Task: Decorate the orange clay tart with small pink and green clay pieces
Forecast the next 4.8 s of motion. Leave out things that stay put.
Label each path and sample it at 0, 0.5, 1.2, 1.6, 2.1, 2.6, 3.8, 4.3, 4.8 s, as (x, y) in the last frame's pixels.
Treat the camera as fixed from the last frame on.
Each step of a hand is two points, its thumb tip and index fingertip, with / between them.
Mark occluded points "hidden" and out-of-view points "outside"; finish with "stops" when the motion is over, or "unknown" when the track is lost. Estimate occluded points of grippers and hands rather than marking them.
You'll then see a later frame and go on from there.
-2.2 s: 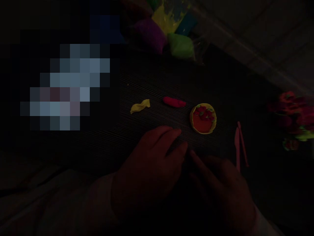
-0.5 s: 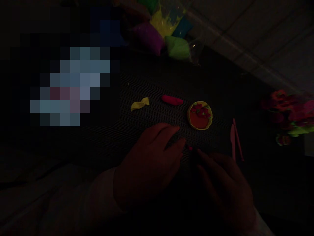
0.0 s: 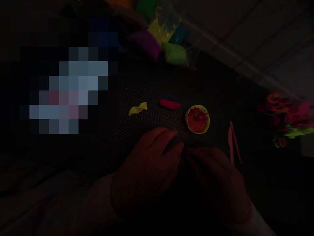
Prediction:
small yellow clay piece: (138, 109) (138, 109) (138, 109) (138, 109) (145, 118) (149, 122) (158, 124) (190, 176) (186, 182)
left hand: (177, 159)/(184, 146) (176, 159)/(184, 145) (175, 158)/(184, 145) (153, 128)/(157, 115) (145, 123)/(148, 118) (147, 130)/(150, 113) (163, 128)/(165, 128) (196, 182)/(191, 177) (196, 178)/(190, 174)
right hand: (192, 162)/(186, 152) (192, 155)/(188, 149) (196, 160)/(197, 148) (201, 164)/(198, 153) (203, 163)/(197, 153) (213, 164)/(202, 158) (225, 164)/(208, 162) (195, 190)/(186, 178) (199, 187)/(186, 178)

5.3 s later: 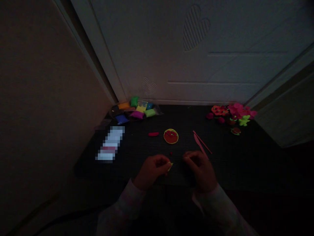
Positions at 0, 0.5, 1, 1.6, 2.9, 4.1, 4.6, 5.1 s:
small yellow clay piece: (170, 167) (165, 157) stops
left hand: (173, 165)/(171, 166) (168, 161)/(166, 156) stops
right hand: (185, 156)/(186, 159) (184, 155)/(182, 154) (184, 156)/(184, 163) (187, 153)/(183, 159) (180, 158)/(180, 155) (182, 157)/(180, 156) (184, 155)/(181, 158) (184, 156)/(181, 160)

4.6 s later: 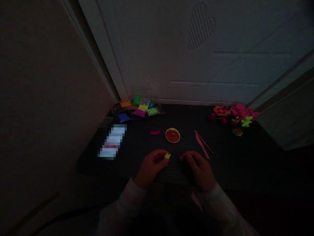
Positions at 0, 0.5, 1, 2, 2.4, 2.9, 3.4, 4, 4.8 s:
small yellow clay piece: (168, 156) (168, 156) (168, 156) (176, 169) (159, 144) (153, 144) stops
bag of light green clay: (153, 111) (153, 111) (153, 111) (153, 111) (153, 111) (153, 111) (157, 124) (164, 149) (164, 176)
left hand: (170, 161)/(169, 153) (170, 160)/(169, 154) (170, 161)/(169, 153) (176, 174)/(179, 171) (161, 148)/(163, 145) (150, 121)/(152, 119) unknown
right hand: (185, 154)/(182, 158) (186, 155)/(183, 159) (183, 157)/(184, 158) (172, 172)/(180, 168) (176, 164)/(179, 161) (180, 157)/(178, 161) (180, 157)/(178, 161) (187, 155)/(179, 151) (172, 184)/(174, 188)

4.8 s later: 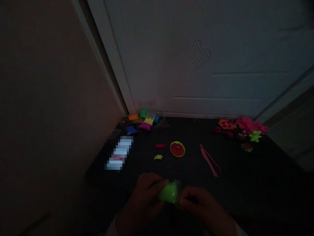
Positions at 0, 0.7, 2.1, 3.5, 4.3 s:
bag of light green clay: (169, 193) (160, 181) (162, 179) (164, 200) (163, 205)
left hand: (160, 198)/(170, 184) (160, 197)/(161, 201) (158, 192)/(160, 204) (168, 208)/(169, 196) (164, 211)/(166, 204)
right hand: (178, 202)/(180, 207) (161, 202)/(162, 207) (172, 187)/(171, 194) (170, 206)/(165, 196) (178, 204)/(177, 205)

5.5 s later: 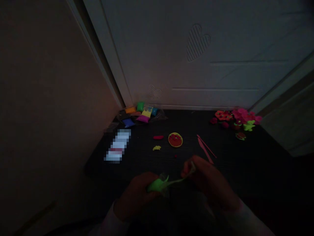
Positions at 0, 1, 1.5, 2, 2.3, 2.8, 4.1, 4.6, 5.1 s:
bag of light green clay: (158, 186) (158, 188) (156, 186) (155, 183) (155, 183) (157, 181) (165, 186) (165, 194) (167, 195)
small light green clay piece: (189, 171) (198, 172) (192, 160) (195, 159) (193, 155) (190, 158) stops
left hand: (160, 193)/(163, 185) (160, 196)/(162, 189) (158, 193)/(161, 183) (158, 191)/(160, 182) (157, 192)/(160, 181) (160, 187)/(162, 173) (175, 200)/(171, 183) (178, 214)/(176, 191) (179, 216)/(176, 195)
right hand: (191, 160)/(184, 169) (194, 159)/(198, 173) (197, 150)/(195, 157) (191, 161)/(190, 150) (191, 157)/(191, 154) (194, 164)/(192, 155) (179, 193)/(172, 186) (175, 203)/(170, 208) (176, 203)/(177, 206)

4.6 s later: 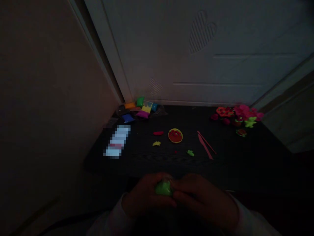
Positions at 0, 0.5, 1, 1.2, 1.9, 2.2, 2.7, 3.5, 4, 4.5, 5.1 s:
bag of light green clay: (164, 188) (166, 189) (164, 189) (163, 191) (161, 188) (164, 188) (165, 184) (169, 180) (170, 185) (169, 187) (168, 182)
left hand: (178, 208)/(175, 186) (179, 210)/(175, 190) (178, 210)/(175, 190) (177, 212)/(174, 195) (175, 207)/(171, 187) (176, 211)/(173, 187) (174, 192)/(173, 185) (164, 178)/(169, 177) (167, 181)/(168, 177) (166, 178)/(167, 179) (166, 176)/(168, 177)
right hand: (175, 197)/(169, 202) (176, 197)/(176, 201) (176, 199)/(164, 190) (175, 203)/(164, 196) (174, 201)/(163, 193) (175, 198)/(171, 201) (179, 185)/(177, 182) (177, 181)/(173, 178) (175, 178)/(173, 181) (172, 180)/(169, 181) (172, 179)/(170, 181)

